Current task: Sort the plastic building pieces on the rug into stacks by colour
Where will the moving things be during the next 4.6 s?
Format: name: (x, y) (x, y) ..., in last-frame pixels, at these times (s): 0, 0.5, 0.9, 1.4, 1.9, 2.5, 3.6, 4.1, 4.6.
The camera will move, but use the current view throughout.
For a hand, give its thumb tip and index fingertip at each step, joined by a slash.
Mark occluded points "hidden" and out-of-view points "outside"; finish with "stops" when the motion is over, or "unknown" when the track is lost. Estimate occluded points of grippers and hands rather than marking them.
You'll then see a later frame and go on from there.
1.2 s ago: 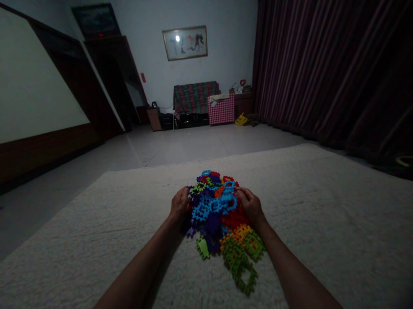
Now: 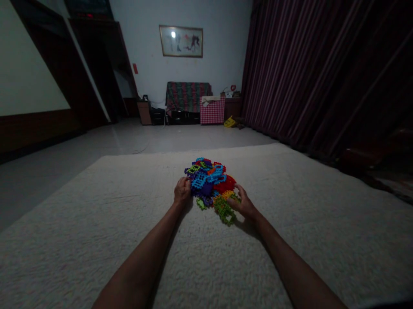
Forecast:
left hand: (188, 181)/(190, 178) (196, 190)/(195, 181) (195, 190)/(194, 181) (199, 191)/(196, 181) (203, 196)/(198, 182) (206, 212)/(202, 186) (207, 212)/(204, 186) (201, 200)/(200, 188) (202, 201)/(200, 187)
right hand: (227, 199)/(232, 185) (217, 214)/(223, 189) (216, 210)/(224, 187) (217, 208)/(224, 187) (217, 207)/(224, 186) (219, 213)/(221, 192) (222, 209)/(224, 191) (219, 190)/(217, 181) (231, 181)/(232, 172)

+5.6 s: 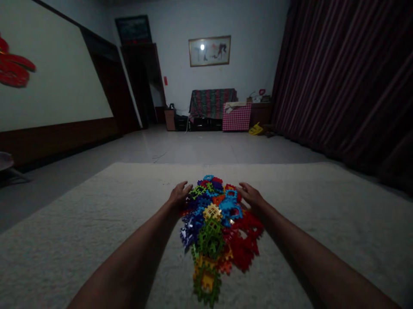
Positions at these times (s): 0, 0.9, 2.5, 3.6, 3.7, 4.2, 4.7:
pile of colourful plastic building pieces: (216, 227) (214, 228) (214, 227) (212, 227) (214, 228) (213, 228) (203, 226)
solid orange plastic tile: hidden hidden hidden hidden (191, 199) (203, 212) (198, 211)
right hand: (236, 187)/(237, 184) (215, 195)/(210, 193) (236, 216)/(236, 207) (239, 214)/(235, 209) (239, 214)/(235, 210) (226, 227)/(225, 217) (209, 233)/(212, 218)

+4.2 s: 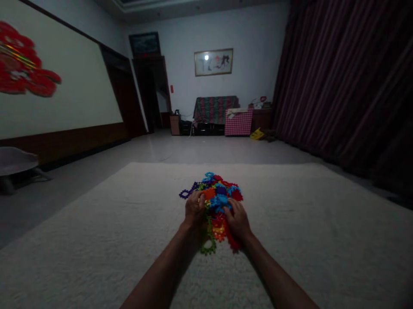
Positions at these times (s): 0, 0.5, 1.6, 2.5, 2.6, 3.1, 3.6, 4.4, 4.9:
pile of colourful plastic building pieces: (216, 206) (208, 206) (206, 212) stops
solid orange plastic tile: (208, 195) (205, 195) hidden (252, 204) stops
left hand: (202, 195)/(206, 195) (200, 196)/(201, 196) (176, 196)/(176, 192) (179, 197)/(179, 195) (179, 197)/(179, 195) (179, 197)/(180, 196) (179, 197)/(180, 197) (180, 199)/(180, 198) (179, 201)/(180, 200)
right hand: (225, 207)/(225, 201) (213, 212)/(215, 202) unknown

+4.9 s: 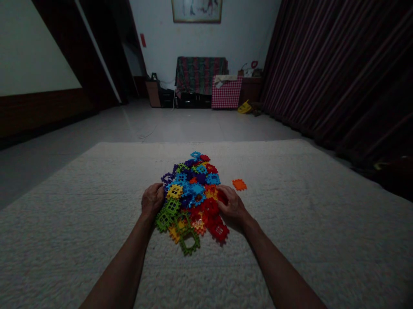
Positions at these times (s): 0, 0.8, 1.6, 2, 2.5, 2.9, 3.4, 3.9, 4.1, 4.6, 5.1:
orange plastic frame piece: (212, 191) (213, 193) (212, 190) (214, 188) (240, 181) (239, 182) (235, 182) (241, 182) (241, 183) (239, 188) (239, 187)
right hand: (220, 200)/(215, 189) (218, 200)/(216, 188) (218, 198)/(212, 186) (220, 195)/(215, 185) (242, 187)/(243, 179) (240, 188)/(242, 178) (234, 186)/(234, 179) (239, 180)/(237, 178) (238, 180)/(239, 176) (235, 187)/(232, 186) (206, 234)/(203, 234)

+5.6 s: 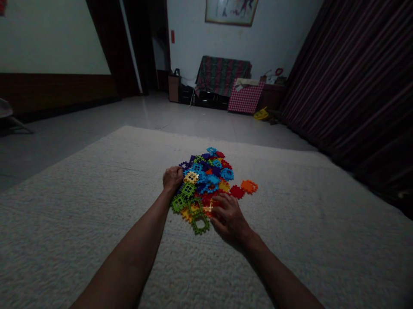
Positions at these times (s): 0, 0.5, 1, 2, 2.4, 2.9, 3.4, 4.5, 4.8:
solid orange plastic tile: (248, 187) (248, 187) (248, 187) (248, 187) (248, 187) (248, 187) (247, 179) stops
orange plastic building piece: hidden hidden (213, 214) (234, 200) (255, 191) (253, 188) (257, 184) (261, 184) (261, 184)
right hand: (213, 218)/(212, 214) (215, 219)/(212, 213) (219, 220)/(215, 217) (240, 196)/(235, 196) (259, 189)/(259, 182) (250, 193)/(248, 180) (251, 186)/(251, 174) (204, 213)/(200, 211) (214, 202)/(210, 199)

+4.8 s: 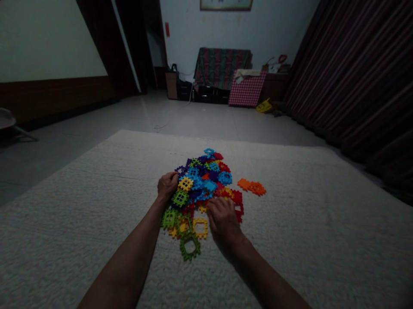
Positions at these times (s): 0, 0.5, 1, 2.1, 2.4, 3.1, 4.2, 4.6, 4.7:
orange plastic lattice piece: (205, 178) (205, 178) (205, 178) (205, 178) (203, 175) (211, 179) (243, 178) (252, 181) (252, 181)
right hand: (210, 211)/(205, 207) (211, 215)/(205, 209) (215, 185)/(209, 178) (206, 179)/(207, 175) (204, 177)/(204, 173) (216, 178)/(210, 179) (247, 174)/(241, 171) (232, 168)/(228, 164) (223, 166)/(221, 162)

